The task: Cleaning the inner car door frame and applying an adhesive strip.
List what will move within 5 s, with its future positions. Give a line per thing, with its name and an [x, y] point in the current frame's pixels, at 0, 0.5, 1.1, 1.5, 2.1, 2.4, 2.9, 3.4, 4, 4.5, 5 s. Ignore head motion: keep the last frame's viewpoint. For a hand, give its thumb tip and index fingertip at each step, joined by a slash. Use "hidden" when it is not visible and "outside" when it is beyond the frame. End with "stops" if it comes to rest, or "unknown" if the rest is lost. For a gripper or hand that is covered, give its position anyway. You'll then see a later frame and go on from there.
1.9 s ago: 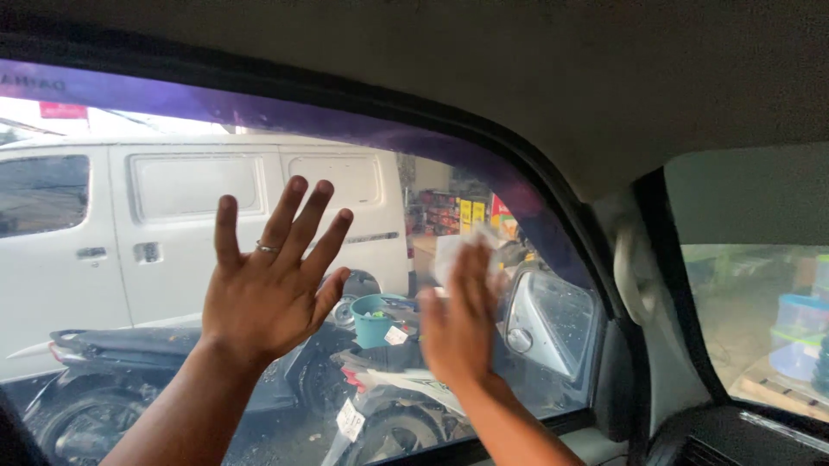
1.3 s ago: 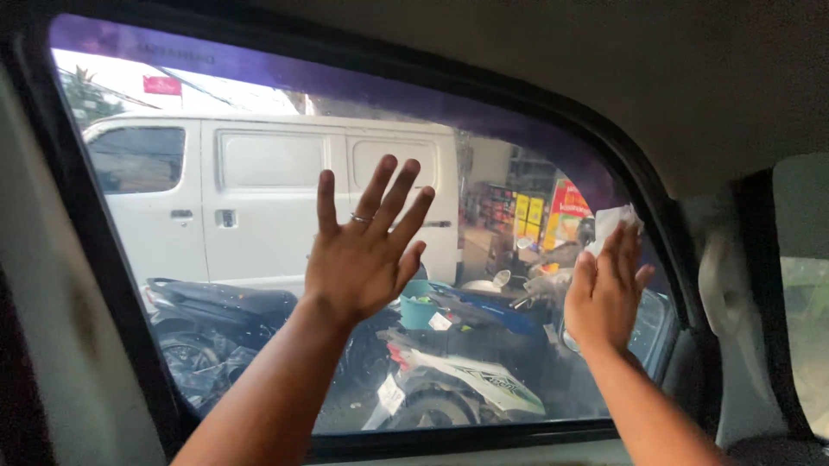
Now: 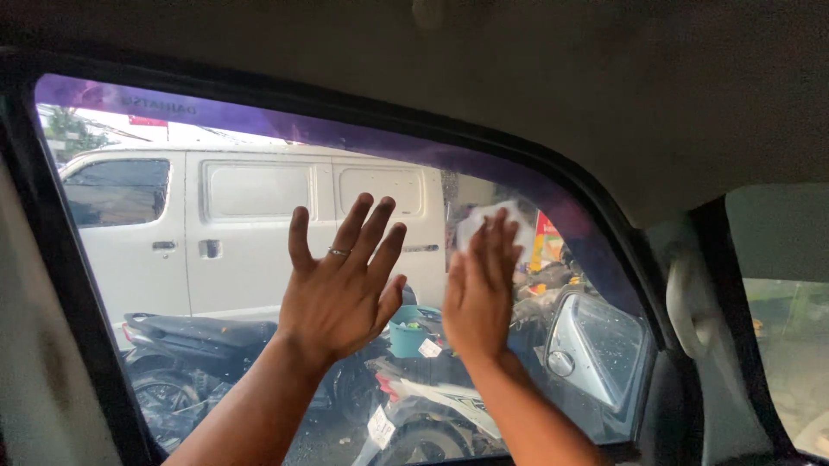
white wiping tissue: [490, 233] [410, 263] [403, 188] [337, 308] [367, 315] [361, 417] [365, 338] [390, 293] [421, 442] [491, 225] [466, 320]
left hand: [396, 277]/[391, 225] [337, 276]/[340, 224] [300, 271]/[302, 219] [281, 283]/[292, 234] [301, 361]/[315, 304] [306, 442]/[320, 385] [305, 394]/[318, 329] [332, 356]/[353, 299] outside/[401, 436] [404, 329]/[418, 263] [405, 384]/[424, 328]
right hand: [455, 257]/[479, 218] [398, 294]/[400, 252] [386, 223]/[400, 170] [353, 338]/[328, 298] [374, 349]/[364, 303] [364, 461]/[354, 406] [380, 363]/[372, 291] [393, 323]/[379, 281] outside/[408, 443] [458, 291]/[460, 227] [463, 355]/[451, 313]

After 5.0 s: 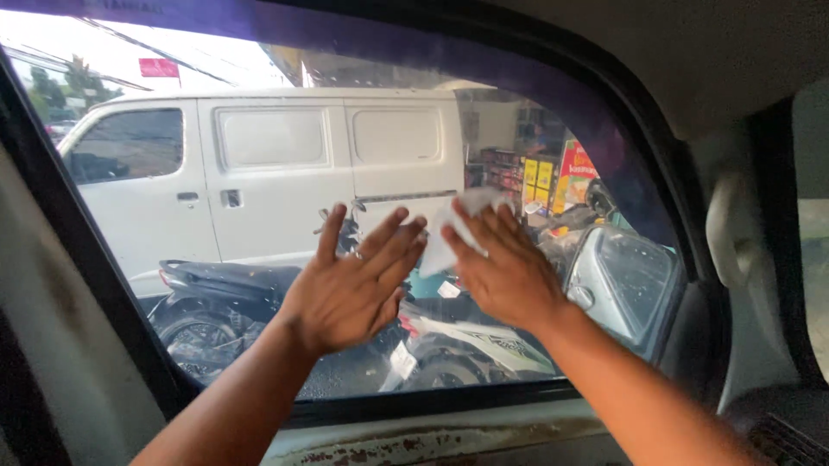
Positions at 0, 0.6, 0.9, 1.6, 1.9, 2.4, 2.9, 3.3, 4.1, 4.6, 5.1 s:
white wiping tissue: [460, 230] [462, 374] [485, 283] [517, 282] [496, 375] [563, 196] [538, 283] [500, 370] [451, 155] [394, 355] [376, 226]
left hand: [399, 287]/[418, 237] [428, 396]/[452, 348] [439, 332]/[464, 278] [455, 351]/[482, 295] [464, 399]/[491, 347] [494, 271]/[516, 218] [484, 329]/[504, 278] [451, 389]/[479, 340] [364, 234]/[380, 173] [346, 349]/[365, 306] [326, 249]/[346, 194]
right hand: [457, 264]/[444, 223] [468, 416]/[449, 378] [493, 328]/[479, 273] [498, 338]/[495, 288] [505, 426]/[491, 375] [552, 240]/[559, 173] [519, 333]/[529, 274] [508, 417]/[493, 364] [421, 213]/[430, 145] [393, 408]/[380, 360] [381, 275]/[366, 227]

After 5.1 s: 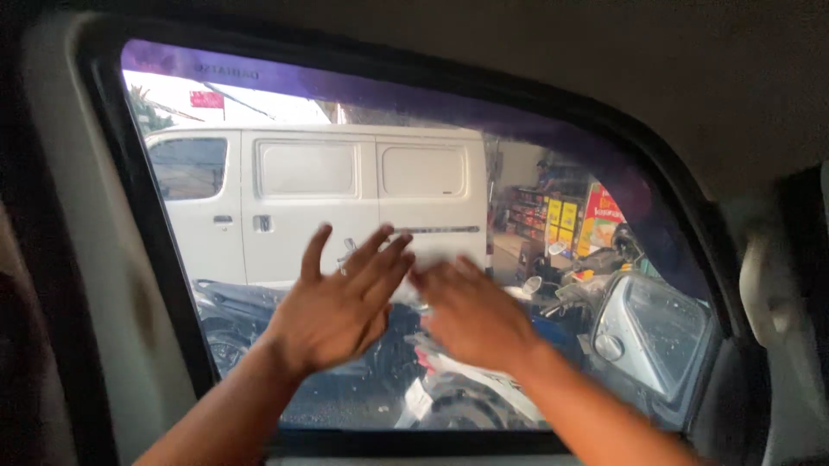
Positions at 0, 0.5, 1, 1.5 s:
white wiping tissue: [427, 278] [418, 225] [435, 228] [431, 233]
left hand: [388, 302]/[408, 252] [382, 272]/[395, 253] [394, 262]/[407, 240] [398, 244]/[397, 235]
right hand: [430, 325]/[419, 278] [447, 250]/[420, 232] [443, 269]/[434, 235] [434, 262]/[437, 246]

